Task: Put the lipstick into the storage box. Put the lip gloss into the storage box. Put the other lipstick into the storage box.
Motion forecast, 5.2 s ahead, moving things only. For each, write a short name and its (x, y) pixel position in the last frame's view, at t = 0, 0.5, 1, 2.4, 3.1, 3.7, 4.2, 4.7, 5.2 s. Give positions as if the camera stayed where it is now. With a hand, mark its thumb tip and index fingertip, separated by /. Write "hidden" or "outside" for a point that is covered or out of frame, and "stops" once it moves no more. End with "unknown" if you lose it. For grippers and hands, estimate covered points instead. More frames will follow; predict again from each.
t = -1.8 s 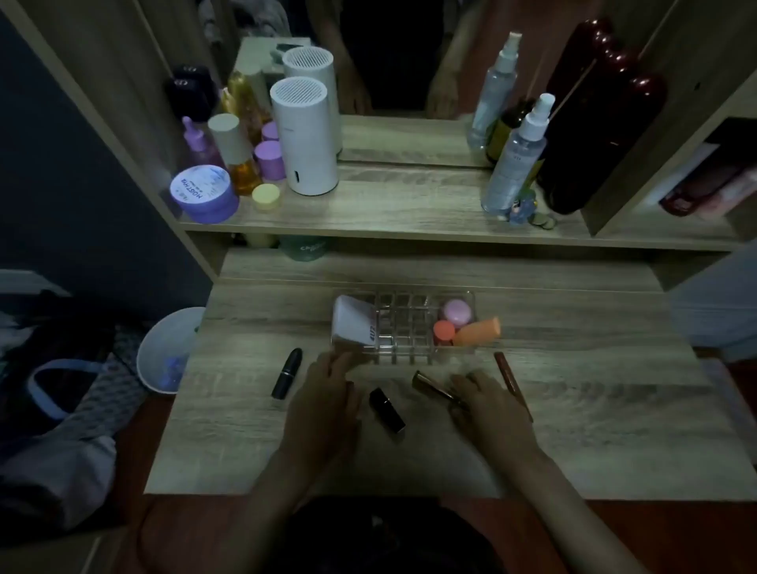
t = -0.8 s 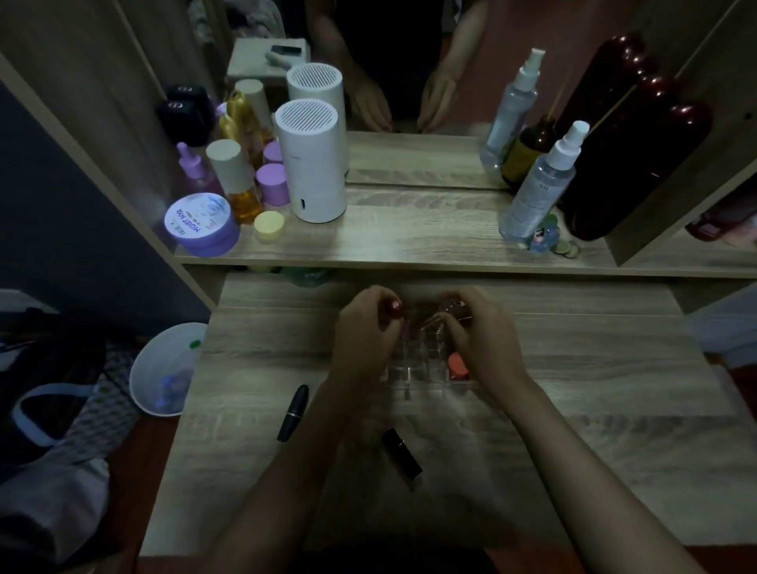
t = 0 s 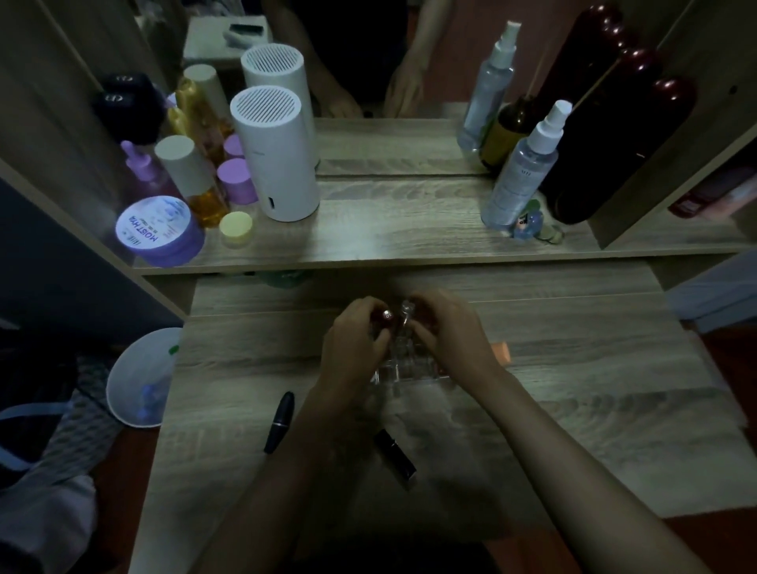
slim red-brown lip gloss: (526, 413) (526, 413) (519, 403) (423, 325) (435, 328) (435, 328) (435, 328) (435, 328) (434, 316)
black bullet-shaped lipstick: (279, 423) (279, 423) (279, 423) (284, 421) (343, 351) (379, 342) (382, 344) hidden hidden
black rectangular lipstick: (395, 454) (395, 454) (395, 454) (395, 454) (391, 450) (423, 350) (404, 345) stops
left hand: (389, 327)/(386, 310) (411, 315)/(411, 296) (408, 313)/(407, 295) (293, 427)/(280, 410) (363, 362)/(358, 348) (386, 355)/(387, 336) (382, 355)/(383, 336) (400, 325)/(388, 293) (405, 314)/(406, 294)
right hand: (414, 323)/(408, 294) (557, 364)/(564, 338) (515, 417)/(511, 375) (422, 337)/(416, 309) (391, 464)/(399, 421) (427, 361)/(425, 341) (411, 352)/(397, 333) (444, 316)/(442, 301) (435, 318)/(433, 304)

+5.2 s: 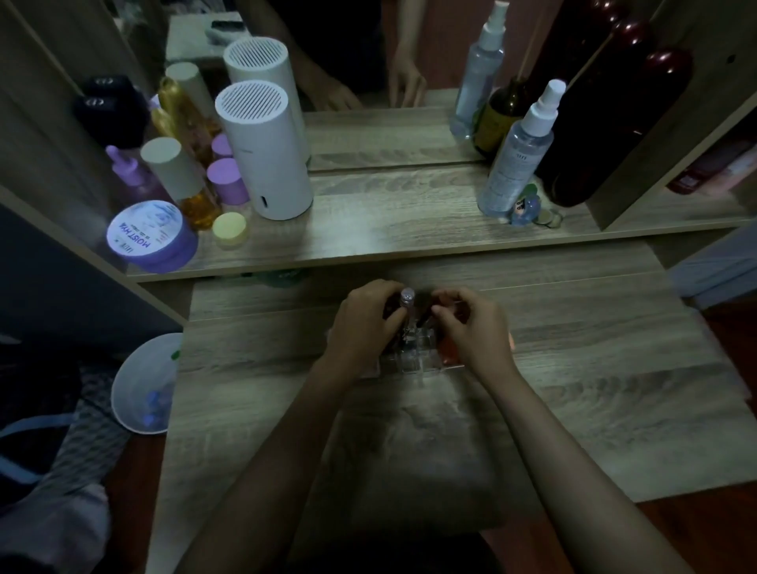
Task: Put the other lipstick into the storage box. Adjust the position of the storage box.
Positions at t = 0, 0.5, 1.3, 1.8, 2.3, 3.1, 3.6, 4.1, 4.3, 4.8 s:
left hand: (406, 306)/(406, 286) (409, 307)/(409, 286) (385, 321)/(387, 299) (384, 317)/(387, 299) (408, 310)/(409, 288) (386, 310)/(381, 278) (273, 364)/(302, 358) (282, 368)/(324, 365) (285, 367)/(326, 364) (296, 364)/(333, 362)
right hand: (436, 309)/(434, 295) (425, 311)/(424, 296) (413, 343)/(409, 323) (416, 346)/(410, 329) (416, 343)/(412, 325) (465, 313)/(462, 295) (550, 320)/(505, 327) (537, 321)/(490, 337) stops

